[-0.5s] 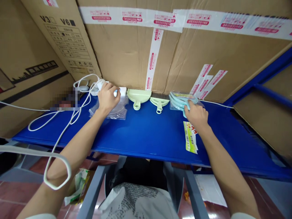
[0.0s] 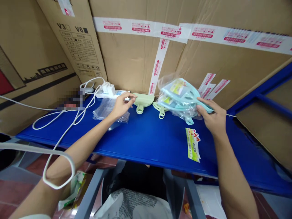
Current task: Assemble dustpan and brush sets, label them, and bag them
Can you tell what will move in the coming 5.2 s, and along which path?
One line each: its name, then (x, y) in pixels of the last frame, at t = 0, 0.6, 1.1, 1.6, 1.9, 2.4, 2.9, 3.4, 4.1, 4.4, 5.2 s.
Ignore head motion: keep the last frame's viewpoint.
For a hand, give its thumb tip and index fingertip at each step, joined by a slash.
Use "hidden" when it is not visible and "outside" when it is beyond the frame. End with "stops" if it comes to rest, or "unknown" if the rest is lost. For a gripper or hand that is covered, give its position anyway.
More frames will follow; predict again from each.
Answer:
light blue dustpan: (183, 92) (172, 106) (169, 110) (174, 109) (185, 116) (188, 114) (182, 107) (178, 109) (180, 115) (175, 120) (165, 127)
light blue dustpan: (177, 105) (169, 121) (168, 124) (171, 124) (184, 133) (191, 130) (181, 124) (179, 127) (182, 131) (178, 137) (168, 141)
light blue hand brush: (183, 91) (172, 105) (169, 108) (175, 108) (182, 115) (185, 114) (183, 106) (180, 109) (182, 114) (174, 118) (163, 124)
clear plastic bag: (176, 89) (166, 105) (164, 109) (170, 109) (179, 115) (182, 115) (176, 107) (173, 110) (178, 116) (171, 122) (162, 128)
clear plastic bag: (176, 108) (167, 122) (166, 124) (170, 124) (181, 133) (188, 133) (182, 125) (178, 127) (182, 132) (176, 140) (162, 143)
yellow-green label card: (177, 88) (160, 104) (158, 107) (162, 106) (162, 117) (162, 114) (160, 104) (157, 106) (160, 111) (154, 120) (135, 101)
yellow-green label card: (168, 101) (159, 121) (158, 123) hidden hidden hidden (173, 124) (171, 126) (147, 114) (141, 95) (133, 103)
left hand: (136, 99)/(137, 99) (147, 117)/(148, 110) (151, 120)/(150, 118) (149, 115)/(150, 116) (144, 108)/(146, 108) (148, 116)/(151, 116) (152, 126)/(160, 122) (151, 122)/(160, 117) (139, 105)/(139, 105) (140, 105)/(139, 106) (133, 101)/(137, 99)
right hand: (196, 106)/(195, 99) (189, 108)/(198, 107) (186, 109)/(193, 108) (195, 108)/(204, 107) (200, 114)/(213, 107) (207, 109)/(217, 101) (203, 104)/(209, 104) (198, 107)/(205, 105) (200, 107)/(208, 105) (193, 111)/(200, 106) (183, 118)/(189, 114)

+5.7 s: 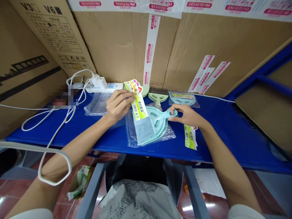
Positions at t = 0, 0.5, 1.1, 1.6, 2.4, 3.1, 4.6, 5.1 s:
light blue dustpan: (152, 125) (157, 125) (157, 125) (157, 125) (157, 125) (157, 125) (155, 125) (156, 102)
light blue dustpan: (154, 135) hidden hidden hidden hidden hidden hidden (154, 126)
light blue hand brush: (150, 124) hidden hidden (150, 123) (150, 123) (150, 123) (150, 123) (154, 101)
clear plastic bag: (148, 126) (146, 127) (146, 127) (146, 127) (146, 127) (146, 127) (146, 123) (152, 100)
clear plastic bag: (151, 139) hidden hidden hidden hidden hidden hidden (150, 129)
yellow-green label card: (136, 100) (156, 122) (159, 121) (197, 121) (191, 132) stops
yellow-green label card: (136, 101) (154, 123) (156, 122) (198, 122) (192, 133) (193, 134) hidden hidden
left hand: (132, 99)/(138, 99) (145, 123)/(154, 125) (147, 121)/(156, 122) (139, 105)/(150, 99) (139, 106)/(151, 100) (142, 108)/(152, 103) (137, 104)/(143, 103) (138, 97)/(137, 98)
right hand: (168, 120)/(173, 115) (165, 113)/(164, 98) (164, 111)/(163, 101) (201, 109)/(199, 102) (183, 124)/(190, 118) (186, 123)/(189, 118) (168, 111)/(169, 113) (177, 97)/(177, 101)

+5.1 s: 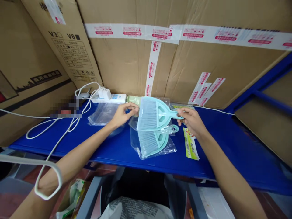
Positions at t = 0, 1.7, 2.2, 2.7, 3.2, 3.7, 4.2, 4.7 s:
light blue dustpan: (156, 114) hidden (126, 94) (126, 94) (138, 121) (138, 130) (138, 130) (148, 139)
light blue dustpan: (154, 140) (154, 140) (154, 140) (155, 136) (164, 122) (156, 121) (156, 121) (156, 125)
light blue hand brush: (155, 114) hidden (124, 95) (125, 95) (138, 115) (135, 129) (135, 129) hidden
light blue hand brush: (152, 141) (152, 141) (152, 141) (153, 136) (162, 122) (155, 121) (155, 122) (155, 126)
clear plastic bag: (153, 114) (171, 108) (154, 133) (155, 142) (171, 116) (166, 114) (165, 115) (168, 112)
clear plastic bag: (152, 142) (152, 142) (152, 142) (148, 138) (167, 121) (160, 120) (160, 120) (162, 119)
right hand: (176, 110)/(177, 113) (185, 108)/(187, 112) (164, 122)/(166, 126) (167, 116)/(167, 117) (186, 105)/(186, 105) (181, 106)/(180, 106) (184, 106)/(183, 106) (188, 106)/(186, 104)

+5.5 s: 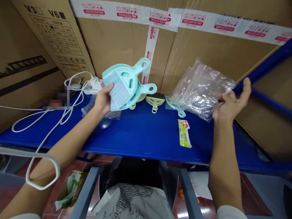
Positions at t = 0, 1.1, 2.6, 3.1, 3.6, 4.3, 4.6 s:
light blue dustpan: (132, 96) (84, 70) (97, 76) (116, 89) (139, 140) (131, 131) (128, 128)
light blue dustpan: (122, 83) (67, 54) (83, 63) (108, 77) (141, 127) (164, 120) (164, 125)
light blue hand brush: (122, 86) (67, 59) (82, 68) (105, 80) (139, 126) (165, 121) (163, 124)
clear plastic bag: (206, 90) (99, 103) (106, 106) (81, 104) stops
clear plastic bag: (196, 90) (99, 106) (105, 109) hidden hidden hidden hidden
left hand: (115, 84)/(116, 83) (58, 59)/(70, 61) (75, 64)/(85, 65) (99, 75)/(104, 76) (144, 117)/(143, 120) (131, 123)/(140, 114) (134, 111)/(138, 111)
right hand: (220, 95)/(241, 81) (112, 100)/(112, 96) (83, 108)/(85, 107) (144, 85)/(138, 84) (153, 141)/(149, 134) (169, 136)/(166, 132) (160, 137)/(161, 133)

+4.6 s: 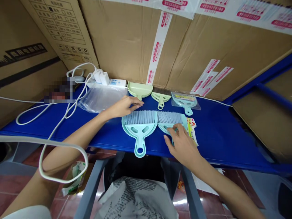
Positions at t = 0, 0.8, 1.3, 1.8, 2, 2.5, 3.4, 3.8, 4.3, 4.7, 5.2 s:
light blue dustpan: (140, 126) (140, 126) (140, 126) (140, 126) (140, 126) (140, 126) (140, 126) (140, 126) (140, 126) (140, 126) (143, 118)
light blue dustpan: (172, 123) (172, 118) (172, 118) (172, 118) (172, 118) (172, 118) (170, 117) (172, 118) (152, 126) (136, 121) (140, 113)
light blue hand brush: (140, 123) (140, 123) (134, 126) (136, 121) (161, 96) (163, 93) (161, 95) stops
light blue hand brush: (171, 122) (150, 114) (134, 122) (135, 118) (162, 92) (164, 90) (161, 92) stops
left hand: (140, 108)/(145, 107) (122, 86)/(127, 85) (121, 86)/(126, 85) (115, 82)/(120, 82) (125, 88)/(129, 88) (138, 102)/(140, 103) (137, 100)/(138, 102) (137, 99)/(138, 101) (130, 89)/(131, 91) (131, 91)/(133, 92) (125, 87)/(126, 89)
right hand: (167, 135)/(168, 131) (153, 131)/(154, 132) (134, 140)/(136, 134) (138, 135)/(140, 132) (157, 105)/(161, 104) (159, 96)/(162, 90) (175, 138)/(171, 129) (184, 134)/(175, 133) (154, 154)/(155, 160) (144, 156)/(140, 144) (162, 139)/(149, 137)

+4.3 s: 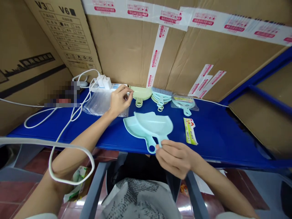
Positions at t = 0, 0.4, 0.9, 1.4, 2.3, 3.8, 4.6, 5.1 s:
light blue dustpan: (137, 129) (137, 129) (147, 117) (139, 92) (141, 93) stops
light blue dustpan: (154, 124) (140, 121) (145, 113) (139, 89) (142, 90) stops
left hand: (132, 92)/(133, 94) (133, 93)/(135, 95) (127, 90)/(128, 92) (111, 97)/(102, 93) (141, 103)/(141, 95) (135, 100)/(135, 90) (122, 99)/(108, 96) unknown
right hand: (156, 151)/(157, 157) (147, 154)/(143, 143) (163, 137)/(152, 135) (135, 98)/(132, 97) (158, 107)/(157, 101) (163, 110)/(158, 109) (155, 110)/(150, 105) (158, 109)/(152, 108)

